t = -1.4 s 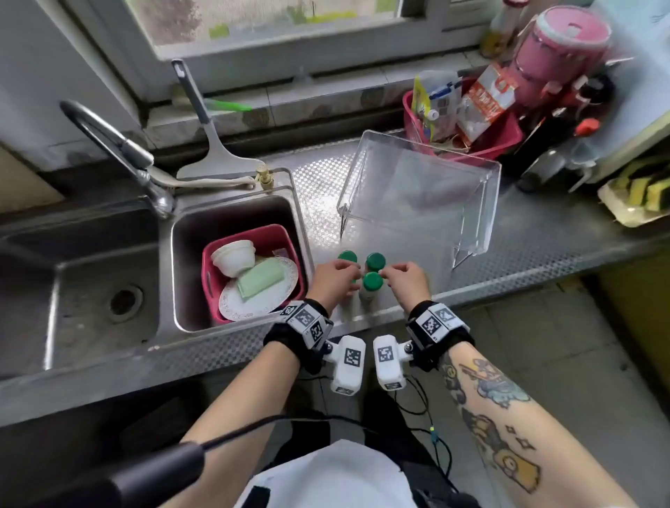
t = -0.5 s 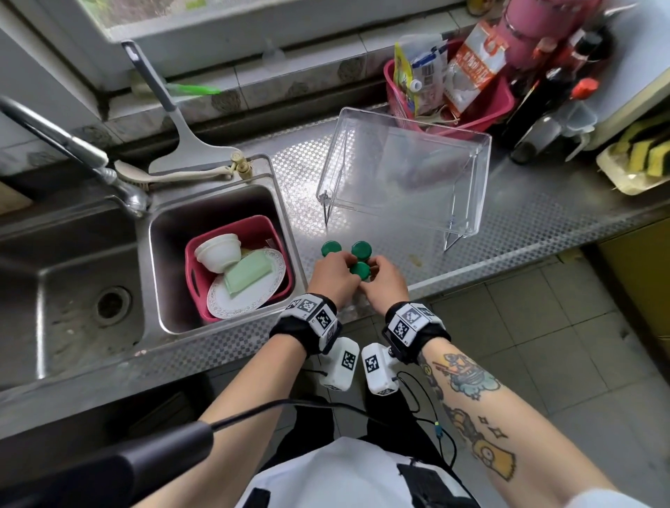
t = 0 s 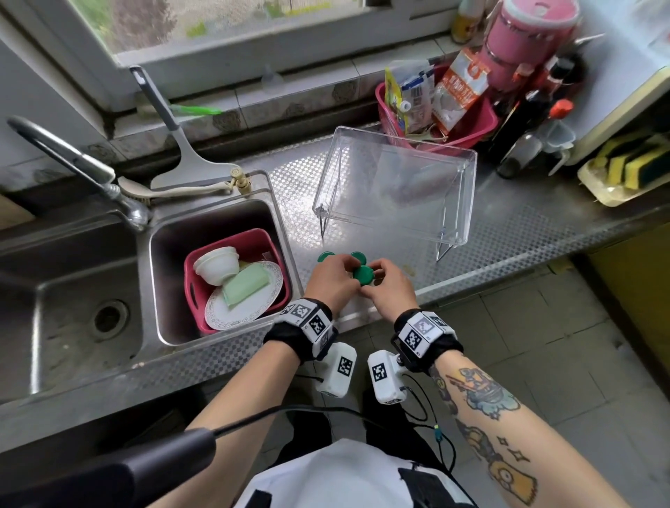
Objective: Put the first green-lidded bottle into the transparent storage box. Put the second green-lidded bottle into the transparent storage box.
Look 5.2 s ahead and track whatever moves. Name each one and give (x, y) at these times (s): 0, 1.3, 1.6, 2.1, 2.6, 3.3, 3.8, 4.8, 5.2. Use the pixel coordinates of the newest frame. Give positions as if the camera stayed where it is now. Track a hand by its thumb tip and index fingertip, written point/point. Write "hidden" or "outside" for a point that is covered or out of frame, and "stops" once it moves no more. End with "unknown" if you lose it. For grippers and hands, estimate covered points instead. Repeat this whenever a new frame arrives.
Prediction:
green-lidded bottle with white contents: (363, 278) (450, 155) (457, 147) (460, 145) stops
left hand: (359, 283)/(360, 265) (465, 148)/(457, 132) (472, 137)/(465, 124) (477, 131)/(469, 120) (474, 134)/(468, 121) (468, 135)/(453, 122) (391, 211)/(383, 197) (351, 267)/(349, 251) (355, 268)/(354, 255)
right hand: (359, 289)/(365, 272) (450, 162)/(460, 141) (458, 150)/(467, 130) (462, 146)/(472, 126) (461, 150)/(471, 128) (472, 150)/(493, 132) (406, 220)/(419, 200) (356, 274)/(360, 250) (359, 274)/(358, 256)

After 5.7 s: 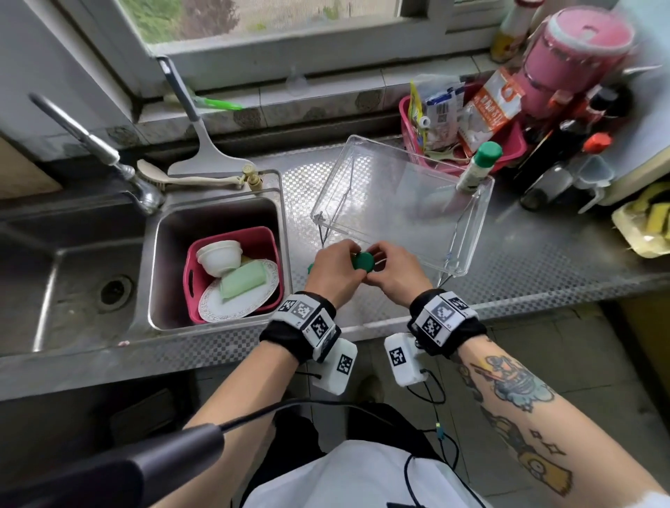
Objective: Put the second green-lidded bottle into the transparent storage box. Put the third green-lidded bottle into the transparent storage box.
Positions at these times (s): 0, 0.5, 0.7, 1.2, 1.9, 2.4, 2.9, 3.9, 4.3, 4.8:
green-lidded bottle with orange label: (363, 264) (402, 210) (422, 188) (435, 163) (438, 163) (442, 162) (444, 160) stops
left hand: (362, 271)/(359, 252) (409, 212)/(402, 192) (430, 185)/(427, 167) (443, 156)/(442, 139) (443, 151)/(446, 134) (447, 152)/(448, 136) (448, 149)/(449, 134) (450, 151)/(449, 135) (440, 149)/(427, 139) (367, 210)/(365, 200)
right hand: (357, 279)/(364, 259) (400, 227)/(406, 205) (420, 197)/(430, 175) (441, 160)/(445, 147) (446, 153)/(450, 156) (451, 154)/(452, 162) (455, 152)/(453, 160) (455, 157)/(455, 165) (445, 171)/(449, 168) (377, 226)/(379, 224)

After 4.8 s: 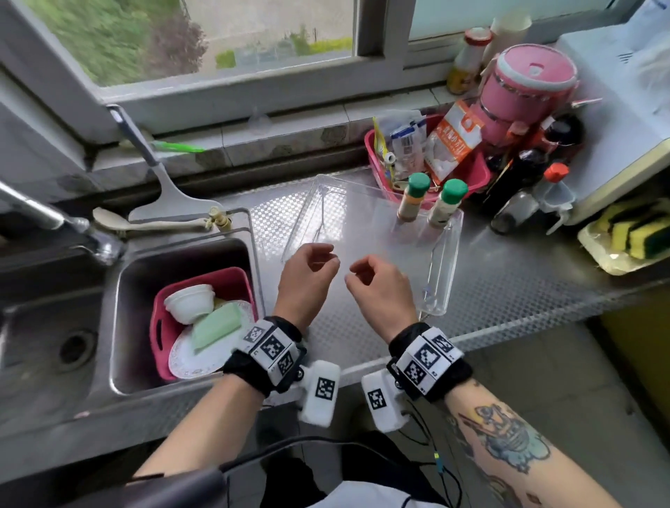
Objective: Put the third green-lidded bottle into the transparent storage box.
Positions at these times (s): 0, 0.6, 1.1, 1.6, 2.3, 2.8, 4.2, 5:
green-lidded bottle with pale label: (300, 322) (292, 319) (289, 314) (289, 286) (370, 197) (375, 190) (384, 186) (383, 187)
left hand: (336, 258)/(333, 246) (283, 322)/(273, 306) (281, 317)/(283, 307) (280, 282)/(282, 272) (363, 189)/(371, 182) (368, 180)/(377, 175) (379, 171)/(385, 171) (377, 173)/(384, 178)
right hand: (348, 274)/(350, 270) (292, 326)/(298, 306) (284, 320)/(290, 302) (282, 285)/(289, 270) (367, 190)/(376, 188) (377, 184)/(377, 184) (376, 197)/(380, 191) (374, 198)/(378, 192)

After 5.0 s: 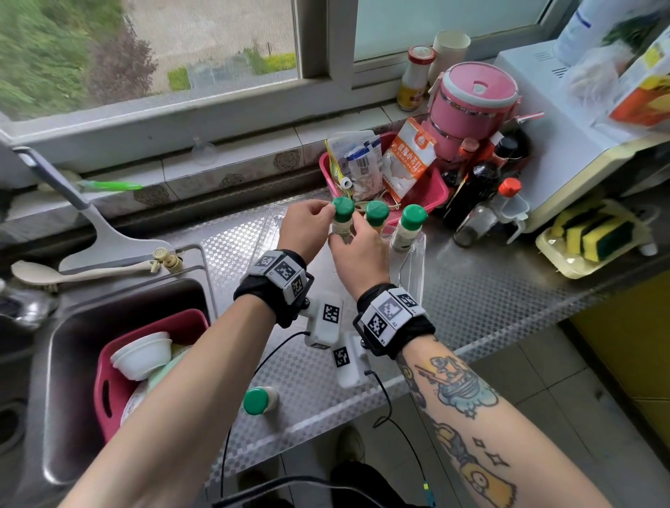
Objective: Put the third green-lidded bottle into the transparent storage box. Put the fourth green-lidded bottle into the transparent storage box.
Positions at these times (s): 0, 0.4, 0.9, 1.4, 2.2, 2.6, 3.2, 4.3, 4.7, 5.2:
green-lidded spice bottle: (261, 400) (261, 400) (261, 400) (261, 400) (261, 401) (257, 400) (246, 335) (303, 216) (304, 213) (306, 211)
left hand: (333, 204)/(341, 208) (334, 205)/(342, 210) (308, 221)/(317, 217) (225, 330)/(236, 323) (243, 404)/(247, 395) (242, 403)/(245, 393) (222, 331)/(230, 328) (291, 198)/(302, 210) (292, 193)/(304, 209) (294, 191)/(302, 210)
right hand: (331, 233)/(336, 225) (332, 236)/(337, 226) (329, 254)/(336, 235) (273, 351)/(274, 342) (261, 401)/(264, 384) (257, 401)/(257, 389) (249, 327)/(246, 319) (306, 217)/(299, 225) (301, 217)/(299, 221) (299, 217)/(299, 219)

